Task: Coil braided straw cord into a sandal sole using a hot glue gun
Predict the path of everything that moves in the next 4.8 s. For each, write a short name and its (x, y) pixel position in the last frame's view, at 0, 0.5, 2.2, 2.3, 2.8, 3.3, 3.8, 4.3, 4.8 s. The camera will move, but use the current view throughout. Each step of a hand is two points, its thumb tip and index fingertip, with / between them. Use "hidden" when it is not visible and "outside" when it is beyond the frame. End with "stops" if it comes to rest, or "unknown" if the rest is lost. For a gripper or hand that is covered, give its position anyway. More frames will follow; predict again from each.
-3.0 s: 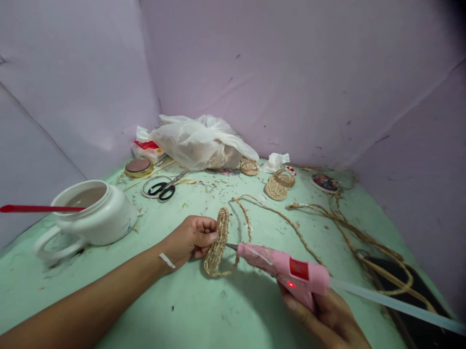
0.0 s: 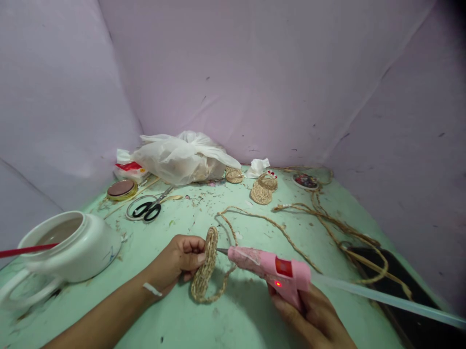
pink hot glue gun: (277, 270) (284, 247) (268, 201) (265, 200) (259, 207) stops
coiled braided straw sole: (205, 264) (205, 261) hidden (186, 271) (199, 278) (204, 281) (205, 280) (204, 279) (205, 275)
right hand: (273, 294)/(266, 284) (281, 271)/(281, 276) (287, 215)/(286, 204) (284, 214)/(283, 205) (200, 338)/(205, 324) (204, 323)/(212, 329) (206, 314)/(211, 322) (211, 297)/(213, 307) (210, 291)/(217, 300)

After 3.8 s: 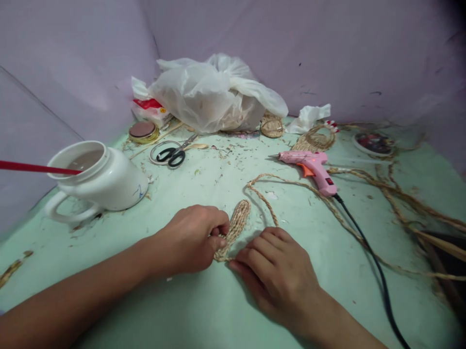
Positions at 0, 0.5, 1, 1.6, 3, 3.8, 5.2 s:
left hand: (220, 240)/(223, 240) (219, 240)/(220, 243) (227, 251)/(219, 245) (220, 253)/(214, 247) (225, 242)/(224, 236) stops
right hand: (235, 260)/(239, 266) (240, 247)/(242, 256) (238, 241)/(246, 251) (249, 245)/(257, 257) (258, 240)/(265, 238) (258, 242)/(253, 244) (258, 238)/(264, 246)

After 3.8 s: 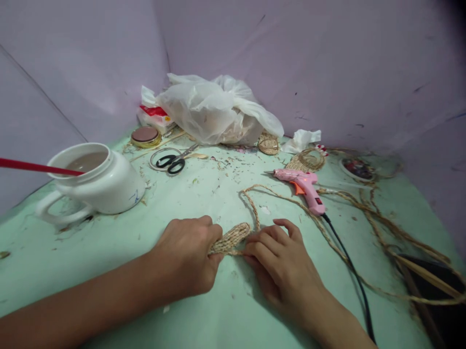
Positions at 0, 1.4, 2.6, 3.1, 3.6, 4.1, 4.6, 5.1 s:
left hand: (218, 253)/(214, 250) (217, 253)/(215, 249) (226, 251)/(217, 252) (230, 259)/(219, 256) (206, 251)/(211, 258) (231, 252)/(217, 253) (223, 250)/(216, 248) (224, 248)/(216, 248)
right hand: (250, 256)/(245, 258) (250, 253)/(256, 261) (250, 242)/(247, 250) (254, 247)/(248, 251) (254, 248)/(249, 253) (252, 242)/(251, 248) (254, 242)/(253, 246) (260, 233)/(256, 239)

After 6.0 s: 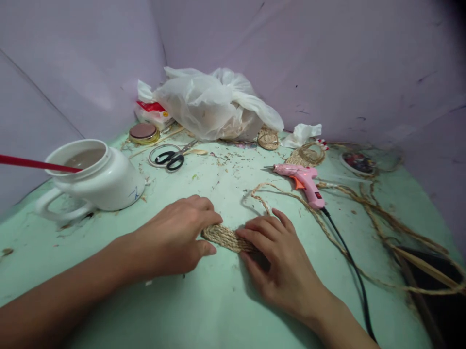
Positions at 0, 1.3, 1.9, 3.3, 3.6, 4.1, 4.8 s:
coiled braided straw sole: (229, 239) (223, 239) (233, 252) hidden (228, 260) (237, 266) (235, 270)
left hand: (213, 246)/(221, 228) (206, 230)/(203, 242) (225, 247)/(231, 245) (209, 259)/(212, 269) (215, 274)/(223, 259) (217, 295)/(214, 300) (214, 297)/(220, 306)
right hand: (244, 252)/(234, 236) (250, 246)/(235, 252) (251, 259)/(234, 236) (247, 264)/(225, 267) (256, 260)/(242, 245) (264, 251)/(261, 243) (251, 251)/(241, 250)

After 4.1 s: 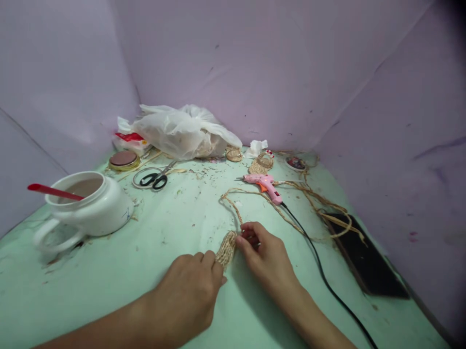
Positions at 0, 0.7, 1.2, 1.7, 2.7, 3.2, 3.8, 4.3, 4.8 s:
coiled braided straw sole: (226, 252) (225, 256) (225, 256) (215, 247) (207, 243) (209, 241) (209, 240) (220, 246) (202, 235)
left hand: (214, 277)/(212, 285) (212, 278)/(218, 285) (216, 282)/(213, 273) (206, 257)/(210, 249) (189, 219)/(185, 231) (203, 231)/(202, 211) (200, 220)/(202, 214) (215, 253)/(216, 248) (198, 239)/(199, 234)
right hand: (243, 235)/(240, 231) (234, 238)/(227, 240) (248, 238)/(238, 225) (226, 249)/(220, 238) (227, 245)/(213, 234) (229, 245)/(217, 238) (235, 238)/(223, 234) (267, 208)/(262, 201) (280, 195)/(283, 196)

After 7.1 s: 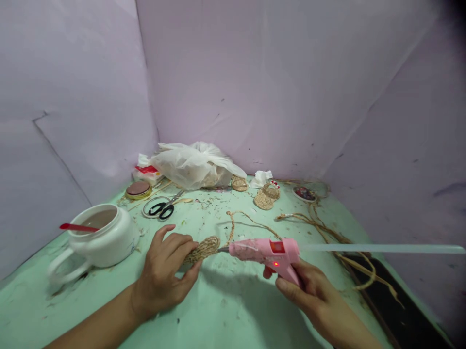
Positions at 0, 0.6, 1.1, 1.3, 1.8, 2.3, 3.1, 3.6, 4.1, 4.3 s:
pink hot glue gun: (272, 255) (274, 252) (274, 251) (275, 249) (274, 250) (277, 249) (281, 232) (261, 214) (265, 218) (265, 218)
coiled braided straw sole: (202, 250) (203, 250) (203, 252) (203, 252) (207, 254) (207, 255) (211, 264) (211, 277) (211, 271) (208, 279)
left hand: (196, 258)/(199, 247) (195, 258)/(199, 247) (196, 259)/(201, 249) (196, 260)/(201, 250) (197, 264)/(202, 252) (197, 262)/(203, 252) (202, 270)/(208, 260) (197, 285)/(207, 273) (198, 281)/(207, 268) (199, 288)/(209, 278)
right hand: (273, 276)/(266, 275) (274, 271)/(266, 266) (274, 271)/(268, 271) (275, 269)/(269, 272) (274, 271)/(270, 275) (277, 270)/(272, 275) (280, 249)/(275, 250) (265, 218)/(266, 221) (233, 253)/(234, 258) (232, 270)/(237, 269)

